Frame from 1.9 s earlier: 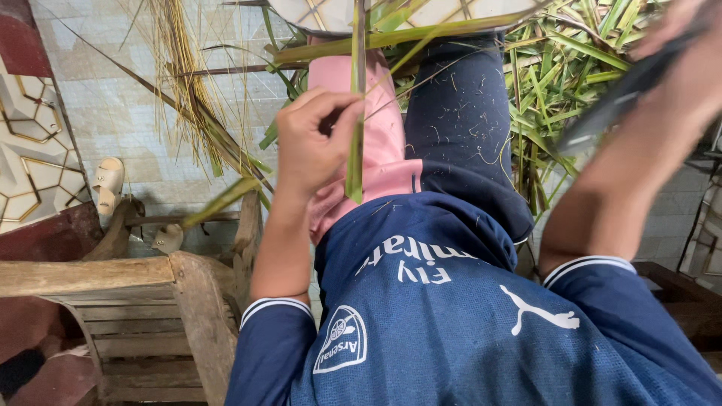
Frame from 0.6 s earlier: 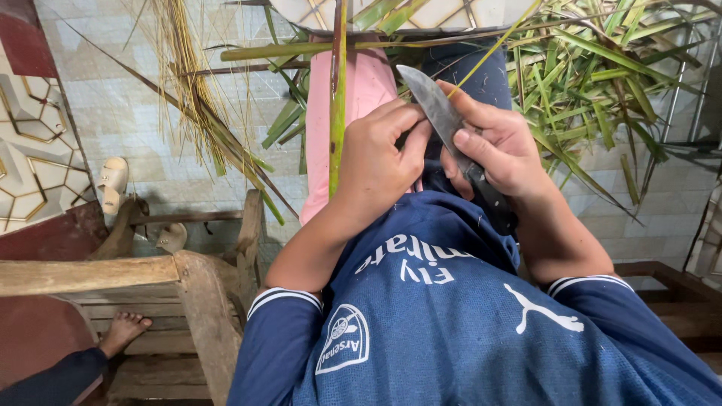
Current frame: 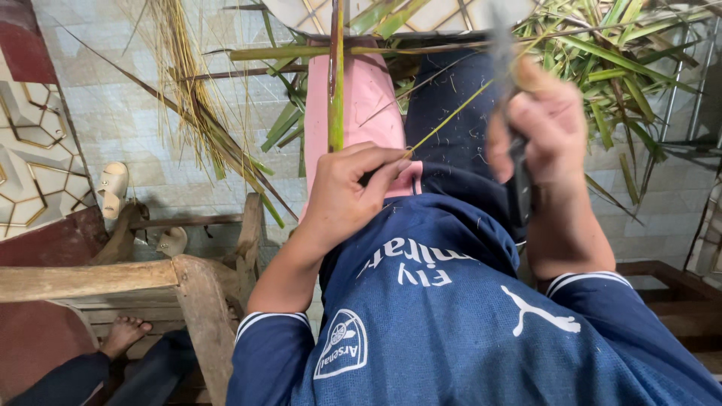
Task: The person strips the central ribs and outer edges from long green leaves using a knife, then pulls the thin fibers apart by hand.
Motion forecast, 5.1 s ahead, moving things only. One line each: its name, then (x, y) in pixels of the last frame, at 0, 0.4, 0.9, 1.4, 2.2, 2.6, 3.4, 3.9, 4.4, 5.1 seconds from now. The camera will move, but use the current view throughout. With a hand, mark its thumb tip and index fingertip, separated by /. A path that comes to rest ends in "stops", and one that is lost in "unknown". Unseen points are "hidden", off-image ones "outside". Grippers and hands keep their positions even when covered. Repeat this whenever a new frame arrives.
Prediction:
black-handled knife: (511, 124) (481, 128) (465, 147) (492, 131) (560, 108) (507, 119) (540, 113) (563, 107) (496, 133) (533, 114)
thin leaf rib: (451, 116) (459, 109) (453, 107) (442, 114) (452, 113) (462, 111) (465, 113) (455, 117) (467, 122) (462, 121)
left hand: (401, 162)/(409, 162) (426, 147)/(434, 134) (430, 135)/(438, 119) (417, 158)/(415, 130) (363, 175)/(382, 156) (450, 138)/(451, 108) (410, 153)/(419, 155) (375, 172)/(382, 175) (441, 141)/(456, 141) (406, 160)/(413, 159)
right hand: (512, 100)/(500, 78) (483, 125)/(485, 78) (465, 136)/(447, 94) (487, 108)/(454, 55) (571, 53)/(552, 7) (508, 105)/(488, 47) (544, 77)/(531, 14) (570, 62)/outside (497, 127)/(480, 80) (537, 94)/(549, 39)

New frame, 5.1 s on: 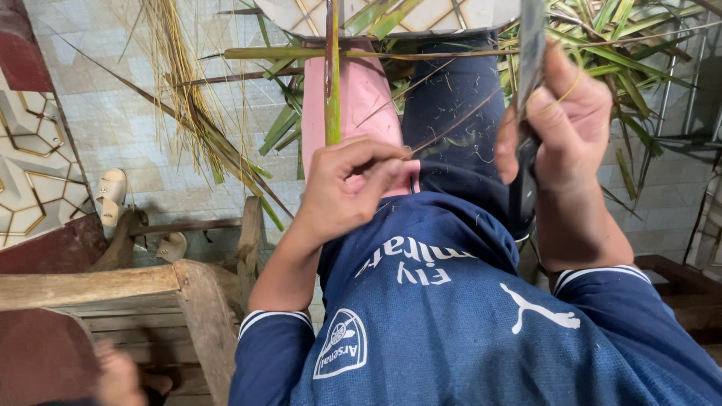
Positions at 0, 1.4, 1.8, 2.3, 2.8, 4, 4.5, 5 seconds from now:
black-handled knife: (527, 113) (539, 111) (464, 144) (538, 109) (660, 94) (476, 83) (534, 67) (462, 140)
thin leaf rib: (457, 122) (459, 115) (436, 118) (441, 100) (355, 113) hidden hidden hidden
long green leaf with thin rib: hidden hidden hidden hidden hidden (362, 96) (434, 79) (438, 83)
left hand: (403, 161)/(410, 160) (403, 140)/(413, 134) (401, 142)/(411, 128) (379, 149)/(387, 138) (298, 144)/(300, 137) (147, 188)/(144, 170) (382, 165)/(382, 141) (426, 120)/(433, 124)
right hand: (531, 94)/(540, 39) (544, 78)/(558, 23) (463, 136)/(442, 85) (538, 67)/(531, 13) (718, 12)/(653, 67) (510, 41)/outside outside (460, 142)/(450, 55)

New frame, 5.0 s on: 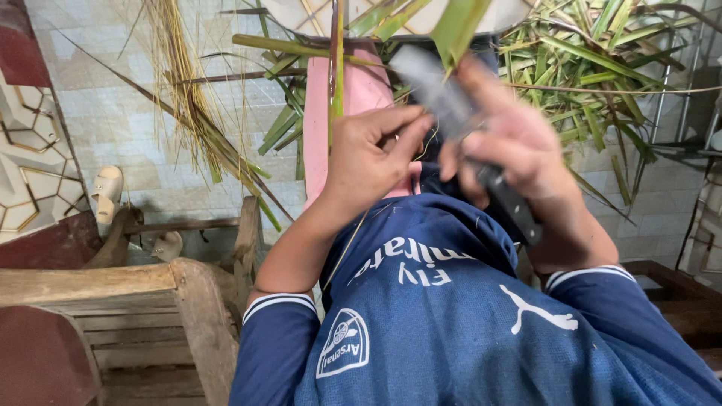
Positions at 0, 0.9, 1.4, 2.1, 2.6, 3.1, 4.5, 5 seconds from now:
black-handled knife: (465, 141) (523, 150) (558, 119) (529, 112) (511, 124) (523, 118) (505, 109) (517, 127)
long green leaf with thin rib: (442, 85) (459, 112) (457, 129) (459, 139) (457, 140) (457, 128) (462, 91) (454, 86)
left hand: (429, 121)/(436, 125) (429, 156)/(441, 155) (418, 180)/(425, 182) (416, 194)/(439, 174) (438, 179)/(433, 188) (436, 162)/(414, 186) (458, 120)/(459, 102) (439, 117)/(441, 117)
right hand: (463, 143)/(454, 57) (498, 94)/(470, 68) (546, 68)/(528, 5) (523, 91)/(517, 19) (502, 97)/(501, 34) (516, 65)/(505, 18) (489, 83)/(460, 49) (512, 85)/(482, 28)

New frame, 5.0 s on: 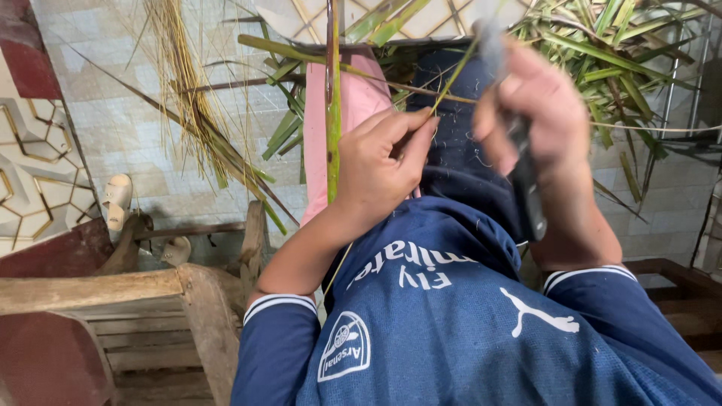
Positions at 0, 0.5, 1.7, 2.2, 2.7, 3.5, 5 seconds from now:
black-handled knife: (511, 130) (484, 127) (530, 106) (467, 145) (518, 106) (577, 91) (603, 93)
long green leaf with thin rib: (446, 90) (449, 103) (458, 122) (451, 119) (454, 128) (458, 131) (442, 132)
left hand: (432, 121)/(434, 121) (435, 127)/(434, 137) (421, 179)/(422, 176) (443, 143)/(453, 135) (421, 179)/(438, 172) (408, 204)/(422, 191) (403, 195)/(410, 188)
right hand: (504, 88)/(474, 32) (480, 113)/(454, 77) (526, 77)/(505, 20) (467, 143)/(442, 86) (519, 83)/(502, 19) (571, 26)/(567, 63) (619, 8)/(598, 44)

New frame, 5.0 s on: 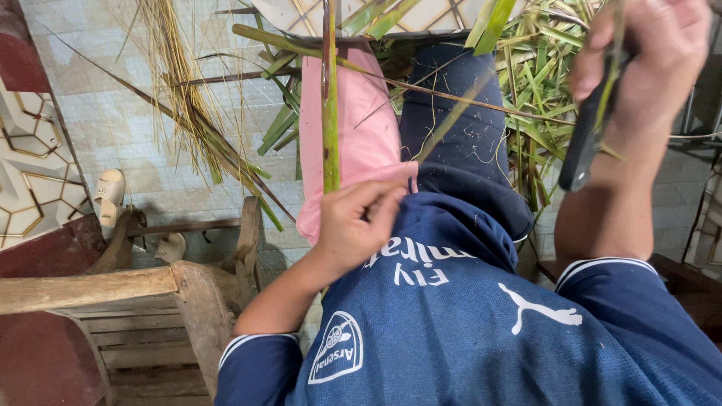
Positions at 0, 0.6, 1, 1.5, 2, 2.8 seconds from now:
black-handled knife: (604, 90) (467, 83) (667, 74) (705, 138) (624, 115) (474, 74)
long green leaf with thin rib: (440, 130) (202, 126) (113, 76) hidden hidden hidden
long green leaf with brown tip: (384, 79) (377, 73) (489, 48) (560, 67) hidden hidden
green leaf with reddish streak: (329, 99) (329, 99) (329, 99) (329, 99) (332, 83) (444, 79)
left hand: (401, 193)/(407, 186) (190, 132)/(210, 113) (177, 152)/(148, 137) (400, 91)/(383, 41) (346, 75)/(332, 56) (438, 120)/(428, 93)
right hand: (621, 3)/(599, 40) (469, 104)/(451, 39) (663, 63)/(668, 52) (716, 67)/(715, 60) unknown

